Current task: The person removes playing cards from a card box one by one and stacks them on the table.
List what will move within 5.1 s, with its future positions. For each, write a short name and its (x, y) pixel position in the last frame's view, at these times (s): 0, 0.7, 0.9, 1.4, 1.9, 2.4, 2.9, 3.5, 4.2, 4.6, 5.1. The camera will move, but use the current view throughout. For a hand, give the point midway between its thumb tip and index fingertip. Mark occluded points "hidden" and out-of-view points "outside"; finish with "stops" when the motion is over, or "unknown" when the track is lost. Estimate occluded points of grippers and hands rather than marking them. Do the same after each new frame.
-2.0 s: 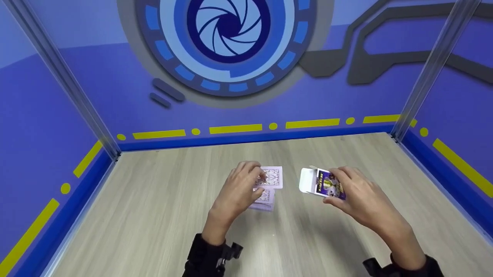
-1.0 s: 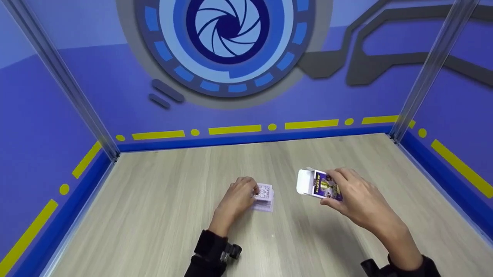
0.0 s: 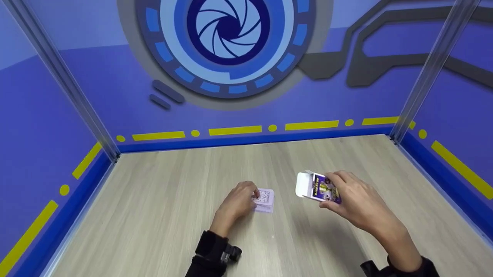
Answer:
purple card box with white flap: (322, 188) (320, 189) (319, 190) (315, 193) (311, 195) (313, 195) (315, 192) (314, 193) (322, 189) stops
playing card with purple patterned back: hidden hidden hidden hidden hidden (296, 195) (291, 191) (288, 194) (264, 178) (256, 178) (257, 190)
left hand: (257, 203) (283, 184) (294, 188) (296, 191) (297, 195) (294, 194) (289, 187) (291, 201) (264, 189) (255, 188) (256, 198)
right hand: (325, 194) (324, 195) (321, 196) (315, 198) (312, 200) (312, 200) (315, 197) (314, 198) (325, 195) stops

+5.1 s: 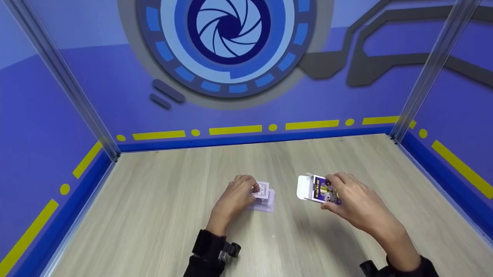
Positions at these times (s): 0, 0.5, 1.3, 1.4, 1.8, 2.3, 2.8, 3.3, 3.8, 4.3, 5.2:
purple card box with white flap: (323, 190) (322, 190) (321, 191) (320, 192) (320, 191) (317, 193) (313, 195) (311, 196) (313, 195) (315, 193) (318, 189)
playing card with purple patterned back: hidden hidden hidden hidden hidden hidden hidden hidden (294, 194) (291, 192) (281, 184)
left hand: (257, 197) (260, 200) (260, 203) (260, 203) (265, 188) (295, 189) (296, 191) (297, 195) (293, 191) (292, 194) (279, 194)
right hand: (325, 196) (325, 197) (323, 198) (323, 198) (323, 197) (317, 198) (314, 199) (313, 202) (313, 200) (315, 199) (321, 196)

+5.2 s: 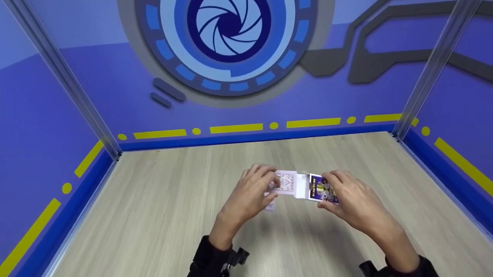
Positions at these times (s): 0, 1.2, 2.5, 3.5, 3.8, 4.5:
playing card with purple patterned back: (282, 182) (263, 190) (263, 195) (258, 195) stops
left hand: (280, 192) (260, 197) (259, 198) (298, 187) (297, 188) (297, 192)
right hand: (322, 194) (329, 193) (328, 195) (318, 196) (315, 196) (312, 197)

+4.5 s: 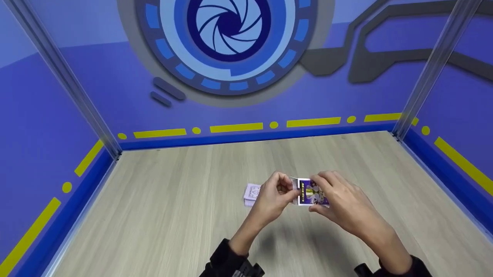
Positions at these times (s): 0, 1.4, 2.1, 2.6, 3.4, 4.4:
purple card box with white flap: (312, 192) (317, 187) (325, 181) stops
playing card with purple patterned back: hidden (292, 185) (273, 174) (263, 182) (264, 191) (263, 193)
left hand: (297, 191) (295, 196) (269, 184) (260, 190) (258, 197) (256, 199)
right hand: (312, 197) (317, 193) (327, 187) stops

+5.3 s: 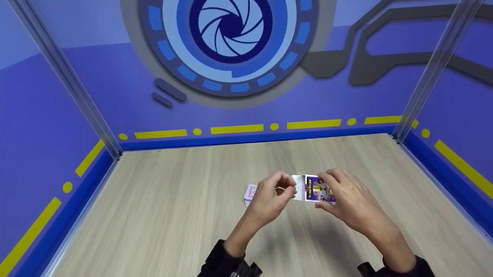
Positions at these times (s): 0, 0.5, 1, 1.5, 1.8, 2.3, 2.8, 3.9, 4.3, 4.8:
playing card with purple patterned back: hidden hidden hidden (293, 188) (292, 188) (292, 188) (275, 177) (262, 189) (264, 193) (265, 194)
left hand: (297, 189) (297, 189) (297, 193) (292, 186) (291, 188) (294, 199) (273, 187) (259, 197) (260, 199) (259, 201)

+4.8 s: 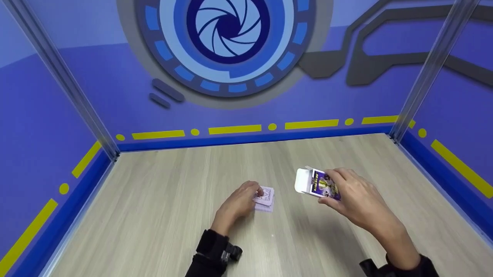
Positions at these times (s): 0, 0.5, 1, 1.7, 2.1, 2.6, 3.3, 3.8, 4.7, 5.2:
purple card box with white flap: (321, 183) (321, 184) (320, 184) (316, 190) (313, 191) (310, 192) (314, 189) (315, 188) (321, 182) (322, 181)
playing card with purple patterned back: (263, 195) (262, 197) (262, 197) (249, 196) stops
playing card with purple patterned back: hidden hidden hidden hidden hidden hidden (292, 188) (289, 188) (279, 179) (266, 181)
left hand: (257, 201) (257, 204) (259, 202) (294, 190) (295, 191) (295, 192) (291, 186) (295, 194) (274, 189) (262, 190)
right hand: (324, 190) (323, 191) (323, 191) (317, 195) (314, 195) (311, 197) (314, 194) (316, 194) (324, 189) (325, 187)

